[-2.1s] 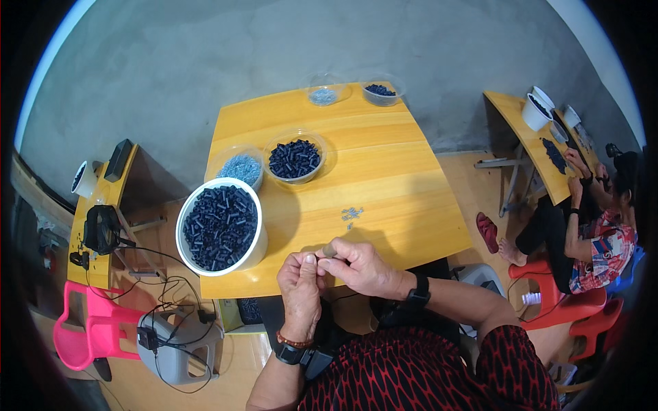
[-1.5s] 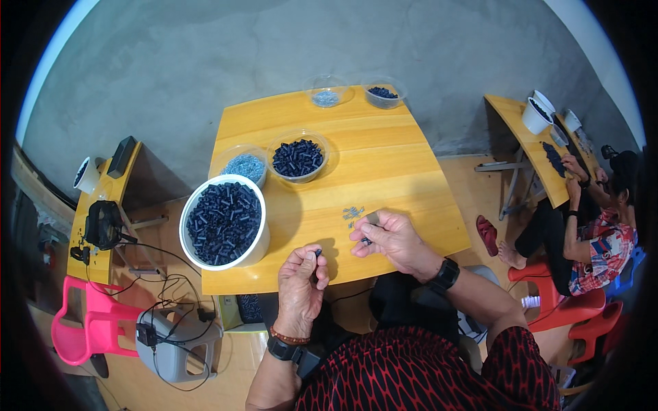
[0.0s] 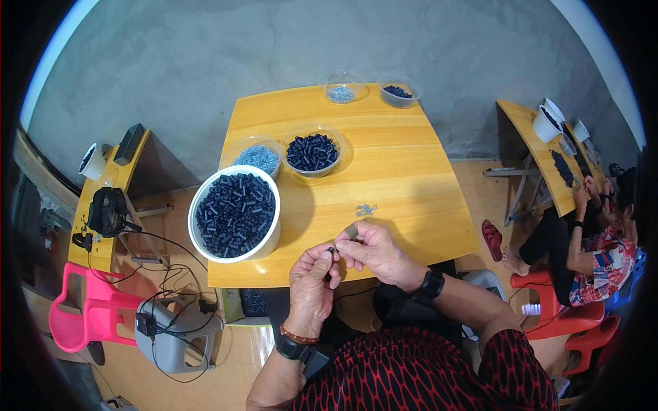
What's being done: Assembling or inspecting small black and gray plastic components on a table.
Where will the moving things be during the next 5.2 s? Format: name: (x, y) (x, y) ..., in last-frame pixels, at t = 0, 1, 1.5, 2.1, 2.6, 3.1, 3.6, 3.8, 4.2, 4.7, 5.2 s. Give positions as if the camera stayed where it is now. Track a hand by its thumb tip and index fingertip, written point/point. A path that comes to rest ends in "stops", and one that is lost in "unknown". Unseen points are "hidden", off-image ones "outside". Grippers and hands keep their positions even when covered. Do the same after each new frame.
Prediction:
left hand: (325, 251)/(331, 247) (323, 251)/(328, 245) (329, 253)/(332, 246) (327, 252)/(332, 248) (324, 254)/(328, 251) (321, 254)/(325, 251) (320, 252)/(325, 249) (319, 253)/(324, 250) (324, 251)/(327, 254) (328, 256)/(329, 262) (240, 294)/(243, 302)
right hand: (340, 243)/(339, 245) (348, 244)/(345, 241) (351, 243)/(346, 235) (340, 244)/(338, 242) (334, 243)/(334, 243) (328, 248)/(327, 246) (341, 251)/(338, 240) (333, 263)/(333, 244) (339, 262)/(336, 244) (336, 270)/(339, 259) (378, 226)/(374, 222)

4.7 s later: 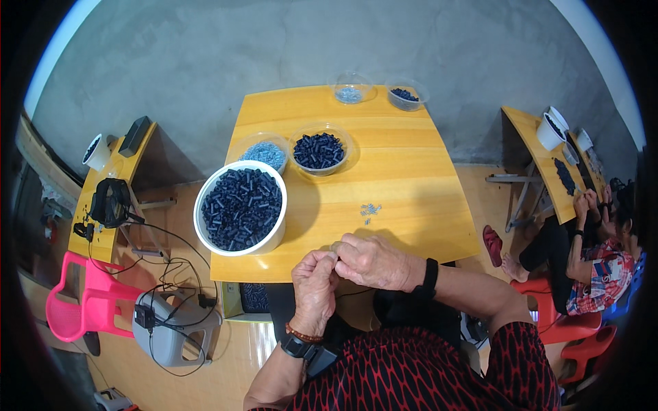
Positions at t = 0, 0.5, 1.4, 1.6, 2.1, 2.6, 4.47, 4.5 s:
left hand: (332, 254)/(333, 260) (243, 289)/(245, 297) (243, 293)/(241, 295) (272, 275)/(268, 275) (332, 246)/(326, 244) (322, 262)/(315, 240) (316, 251)/(318, 241) (317, 251)/(317, 240)
right hand: (339, 268)/(342, 257) (382, 226)/(378, 222) (378, 227)/(380, 225) (378, 225)/(379, 222) (377, 229)/(382, 225) (389, 218)/(394, 216) (394, 222)/(397, 222) (396, 217)/(399, 219)

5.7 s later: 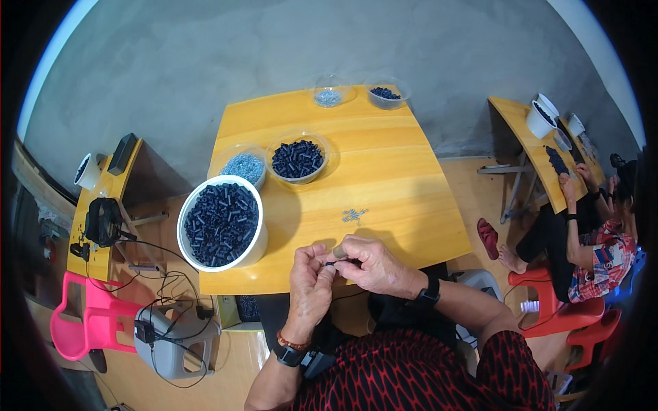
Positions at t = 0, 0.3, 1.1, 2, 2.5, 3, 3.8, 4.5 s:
small black plastic sleeve: (329, 264) (339, 260) (343, 263) (340, 261) (334, 256) (329, 253) (306, 251) (308, 254)
left hand: (334, 268)/(326, 247) (339, 264)/(338, 264) (343, 267)/(340, 264) (337, 264)/(337, 264) (333, 260)/(332, 259) (329, 256)/(329, 254) (298, 251)/(311, 249) (301, 254)/(311, 253)
right hand: (341, 265)/(338, 262) (347, 262)/(348, 260) (349, 258)/(350, 257) (350, 260)/(354, 258) (354, 258)/(346, 251) (349, 246)/(340, 236) (332, 252)/(329, 246) (321, 266)/(327, 262)

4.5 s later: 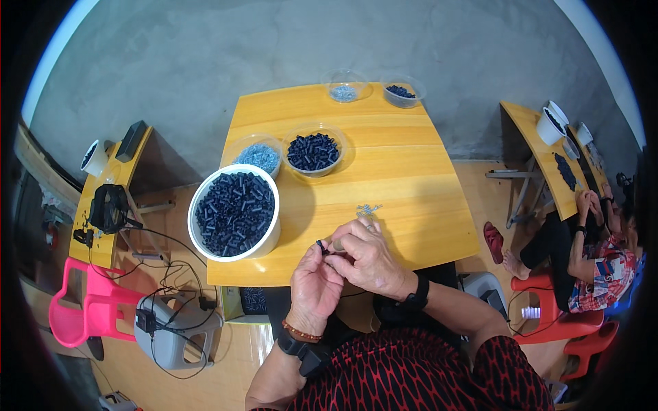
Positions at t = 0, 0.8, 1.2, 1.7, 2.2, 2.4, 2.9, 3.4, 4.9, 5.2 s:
small black plastic sleeve: (321, 246) (320, 242) (339, 244) (340, 244) (340, 249) hidden hidden hidden hidden hidden
left hand: (313, 246)/(324, 245) (315, 243)/(325, 242) (333, 248)/(335, 247) (336, 248)/(337, 250) (337, 251)/(339, 253) (341, 253)/(343, 256) (343, 252)/(347, 254) (344, 253)/(347, 257) (243, 223)/(233, 204) (244, 219)/(241, 206)
right hand: (334, 259)/(340, 254) (337, 251)/(340, 246) (349, 235)/(345, 232) (347, 237)/(344, 234) (345, 245)/(348, 244) (350, 250)/(351, 247) (350, 263)/(347, 245) (349, 262)/(343, 250) (398, 239)/(397, 235) (399, 240)/(397, 236)

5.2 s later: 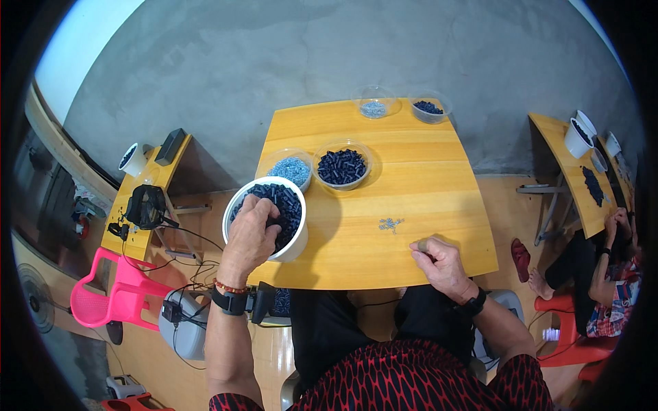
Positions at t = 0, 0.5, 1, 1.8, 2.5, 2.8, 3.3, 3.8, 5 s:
left hand: (274, 228)/(272, 216) (269, 229)/(272, 212) (259, 211)/(260, 204) (281, 227)/(274, 199) (251, 198)/(250, 190) (242, 193)/(248, 190) (226, 187)/(238, 192) (312, 247)/(305, 250) (352, 246)/(351, 241)
right hand: (417, 255)/(416, 251) (418, 254)/(417, 251) (417, 254)/(416, 251) (419, 255)/(418, 251) (419, 254)/(419, 251) (420, 255)/(418, 252) (421, 254)/(419, 252) (420, 253)/(418, 250) (401, 249)/(398, 242)

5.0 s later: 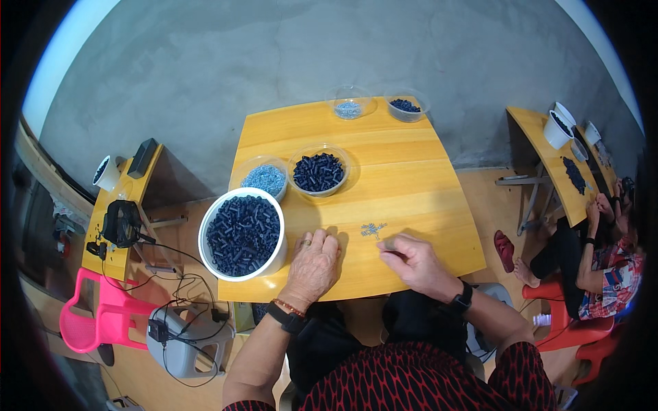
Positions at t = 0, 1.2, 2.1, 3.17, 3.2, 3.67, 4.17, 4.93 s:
small black plastic sleeve: hidden (310, 231) (311, 230) (353, 284) (353, 283) (340, 280) (342, 281) (347, 285)
tiny gray plastic insert: hidden hidden hidden hidden hidden (382, 220) (382, 228) (348, 281)
left hand: (335, 253)/(333, 249) (322, 269)/(322, 255) (306, 275)/(310, 265) (352, 288)/(347, 289) (351, 287)/(346, 288) (334, 281)/(333, 279) (339, 282)/(335, 277) (342, 287)/(342, 285)
right hand: (387, 255)/(383, 247) (324, 213)/(321, 213) (318, 228)/(318, 227) (373, 282)/(370, 274) (378, 272)/(376, 266) (387, 224)/(390, 220) (388, 237)/(389, 237) (354, 278)/(351, 278)

